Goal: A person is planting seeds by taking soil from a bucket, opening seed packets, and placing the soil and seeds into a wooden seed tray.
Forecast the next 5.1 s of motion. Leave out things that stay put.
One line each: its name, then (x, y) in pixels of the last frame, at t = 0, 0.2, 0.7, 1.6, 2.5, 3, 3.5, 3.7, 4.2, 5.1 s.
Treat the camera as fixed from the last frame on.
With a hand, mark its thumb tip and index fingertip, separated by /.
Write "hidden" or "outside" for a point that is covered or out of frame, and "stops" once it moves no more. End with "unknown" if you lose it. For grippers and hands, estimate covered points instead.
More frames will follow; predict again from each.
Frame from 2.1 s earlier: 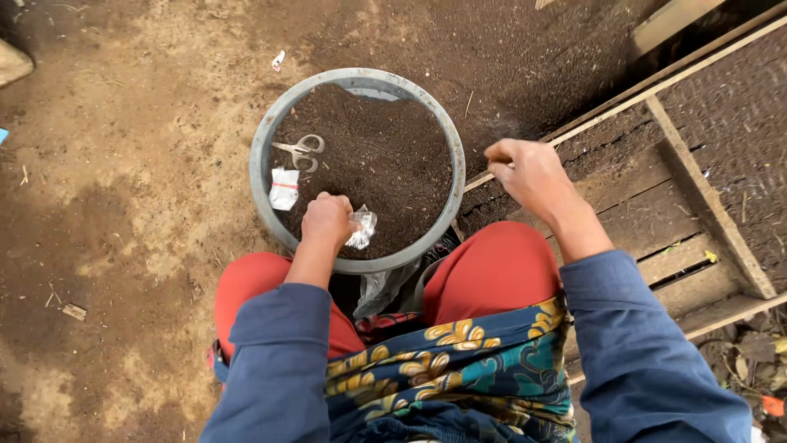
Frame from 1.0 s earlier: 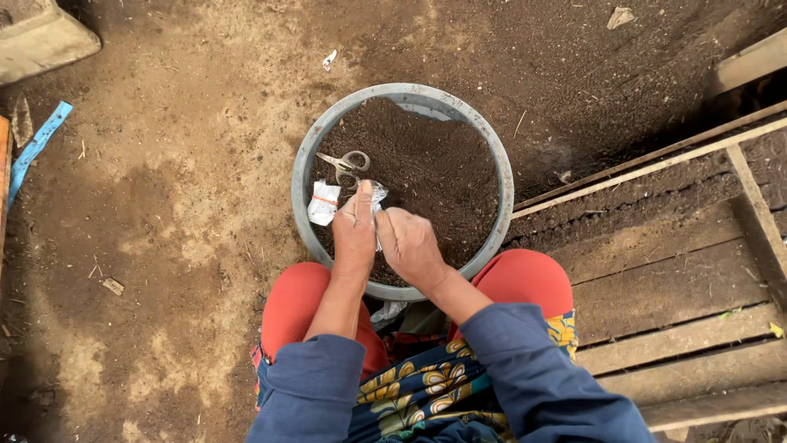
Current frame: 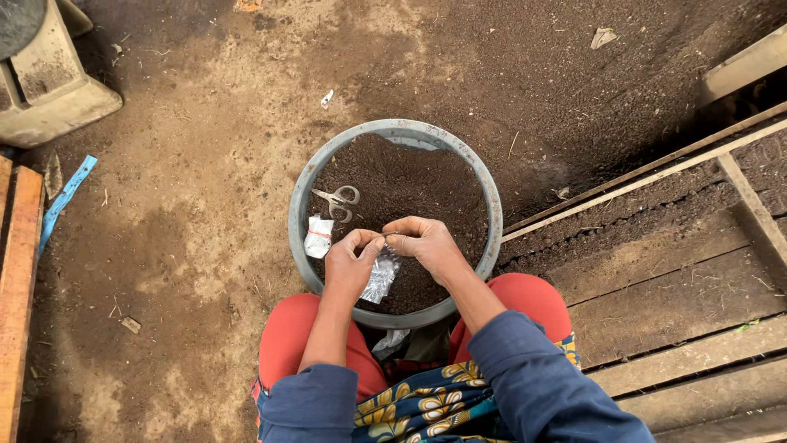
small clear plastic bag: (386, 250) (390, 248) (374, 257) (396, 257) (399, 243) (404, 243) (413, 248) (407, 248) (562, 242) hidden
left hand: (382, 240)/(381, 239) (375, 233)/(383, 239) (370, 249)/(374, 252) (408, 259)/(407, 248) (416, 259)/(415, 248) (416, 259)/(414, 239) (426, 268)/(423, 250) (423, 263)/(421, 248) (418, 251)/(416, 234) (498, 250)/(496, 249)
right hand: (383, 241)/(387, 228) (389, 235)/(389, 232) (411, 296)/(393, 228) (398, 211)/(389, 218) (423, 237)/(376, 209) (418, 200)/(417, 207) (393, 200)/(398, 229) (393, 269)/(385, 229) (558, 251)/(561, 234) (565, 266)/(577, 265)

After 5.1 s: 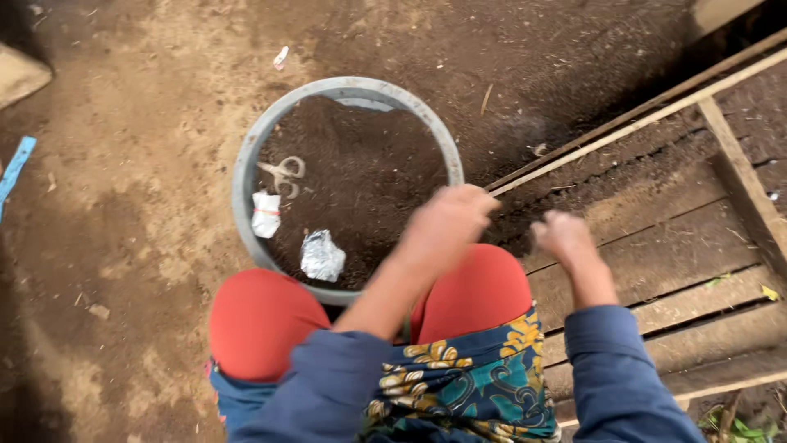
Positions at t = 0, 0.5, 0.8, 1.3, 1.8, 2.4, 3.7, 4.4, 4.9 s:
small clear plastic bag: hidden (320, 233) (320, 226) (336, 230) (327, 235) (337, 230) (346, 202) (343, 220) (518, 192)
left hand: (456, 217)/(453, 216) (319, 240)/(314, 239) (306, 222)/(311, 223) (321, 207)/(325, 223) (328, 226)/(329, 236) (325, 225)/(339, 216) (354, 219)/(351, 202) (371, 241)/(369, 205) (446, 207)/(444, 186)
right hand: (534, 227)/(548, 225) (357, 229)/(360, 219) (344, 210)/(352, 206) (329, 214)/(335, 205) (327, 252)/(331, 247) (347, 172)/(348, 172) (344, 227)/(355, 211) (316, 222)/(313, 199) (515, 207)/(516, 182)

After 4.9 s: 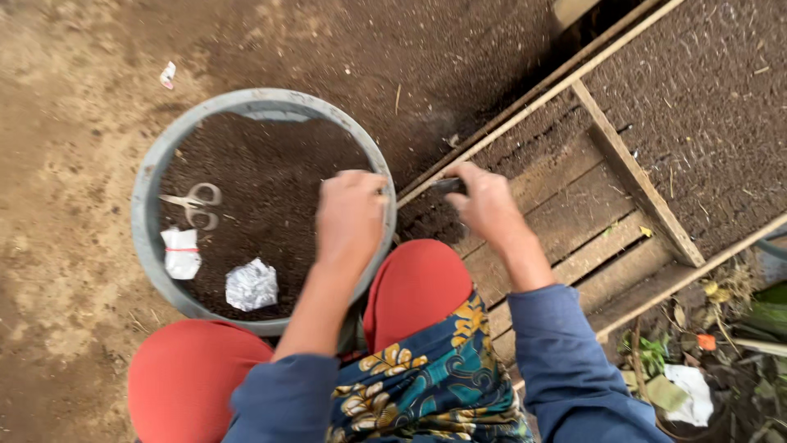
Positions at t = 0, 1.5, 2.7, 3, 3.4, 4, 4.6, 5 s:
loose stack of shiny plastic bags: (251, 285) (237, 265) (201, 326) stops
small clear plastic bag: hidden hidden (277, 260) (279, 243) (279, 253) (284, 269) (283, 252) (281, 264)
left hand: (387, 212)/(381, 192) (252, 245)/(249, 252) (262, 250)/(271, 256) (266, 240)/(261, 231) (263, 243)/(263, 234) (260, 244)/(264, 242) (271, 244)/(265, 229) (266, 246)/(261, 228)
right hand: (450, 201)/(446, 178) (272, 239)/(276, 225) (229, 185)/(233, 187) (289, 139)/(290, 119) (278, 245)/(278, 224) (280, 249)/(280, 246) (278, 231)/(278, 233) (281, 250)/(296, 252)

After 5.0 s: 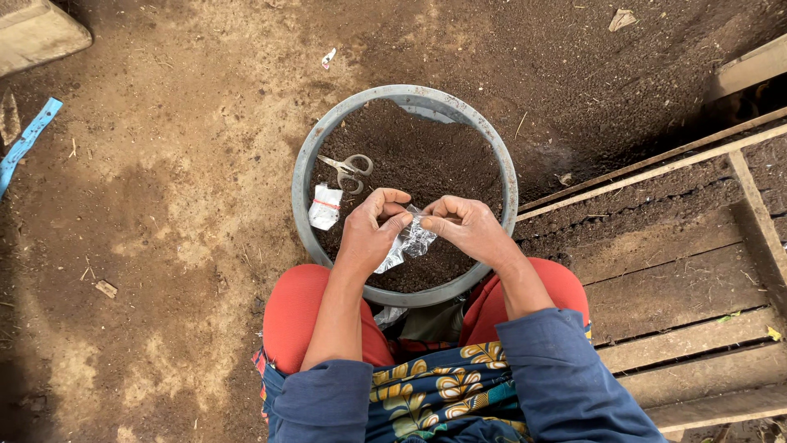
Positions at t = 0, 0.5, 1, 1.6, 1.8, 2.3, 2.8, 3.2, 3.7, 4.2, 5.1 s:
small clear plastic bag: (417, 233) (406, 236) (419, 225) (421, 224) (417, 223) (416, 221) (415, 220) (418, 229) (416, 221) (427, 231) (453, 222)
left hand: (408, 213)/(408, 197) (401, 223)/(405, 230) (411, 227)/(421, 218) (421, 233)/(424, 235) (422, 226)/(425, 209) (434, 238)/(434, 220) (428, 238)/(430, 225) (431, 246)/(432, 230) (433, 235)/(428, 214) (449, 246)/(438, 220) (426, 242)/(412, 201)
right hand: (422, 220)/(433, 226) (403, 244)/(405, 241) (438, 174)/(439, 179) (431, 198)/(417, 202) (437, 228)/(427, 226) (441, 220)/(414, 220) (445, 217)/(410, 223) (413, 212)/(417, 210) (436, 216)/(425, 204) (437, 149)/(435, 180) (453, 230)/(453, 213)

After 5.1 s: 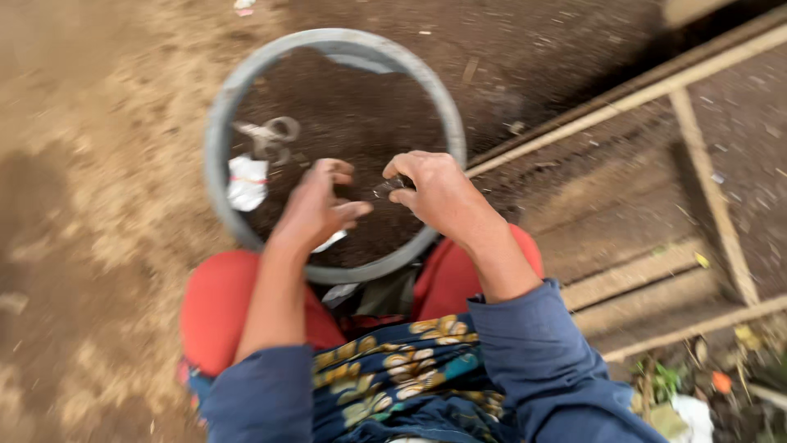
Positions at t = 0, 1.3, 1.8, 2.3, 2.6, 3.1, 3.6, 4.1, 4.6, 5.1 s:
small clear plastic bag: hidden (334, 104) (337, 150) (351, 194) (338, 194) (315, 197) (318, 190) (355, 195) (349, 191) (334, 185)
left hand: (365, 213)/(346, 168) (319, 107)/(310, 90) (329, 152)/(327, 151) (341, 187)/(336, 175) (318, 171)/(328, 173) (301, 155)/(307, 167) (301, 180)/(308, 191) (345, 196)/(357, 189) (346, 196)/(345, 190) (353, 200)/(349, 185)
right hand: (391, 197)/(389, 178) (445, 217)/(421, 216) (362, 121)/(366, 98) (340, 185)/(337, 161) (339, 182)/(350, 176) (320, 207)/(320, 202) (324, 198)/(311, 144) (358, 105)/(350, 113) (334, 139)/(327, 150) (344, 189)/(326, 170)

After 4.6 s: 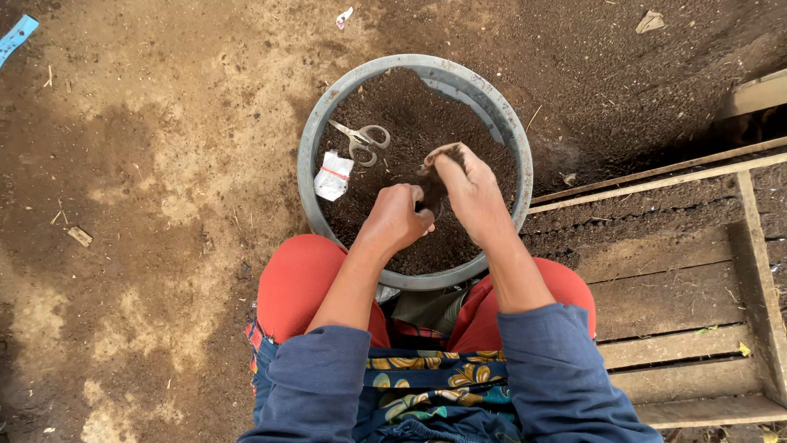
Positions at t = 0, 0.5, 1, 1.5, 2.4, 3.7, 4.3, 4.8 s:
small clear plastic bag: (427, 204) (419, 196) (432, 202) (448, 213) hidden hidden hidden hidden
left hand: (425, 209)/(422, 203) (430, 213)/(427, 199) (450, 218)/(431, 186) (440, 231)/(439, 201) (613, 267)/(617, 265) (404, 194)/(404, 193) (408, 198)/(406, 207) (404, 195)/(417, 191)
right hand: (438, 155)/(427, 164) (432, 202)/(421, 181) (475, 120)/(462, 149) (452, 224)/(449, 204) (575, 261)/(575, 258) (412, 194)/(418, 181) (400, 210)/(409, 211) (421, 186)/(430, 177)

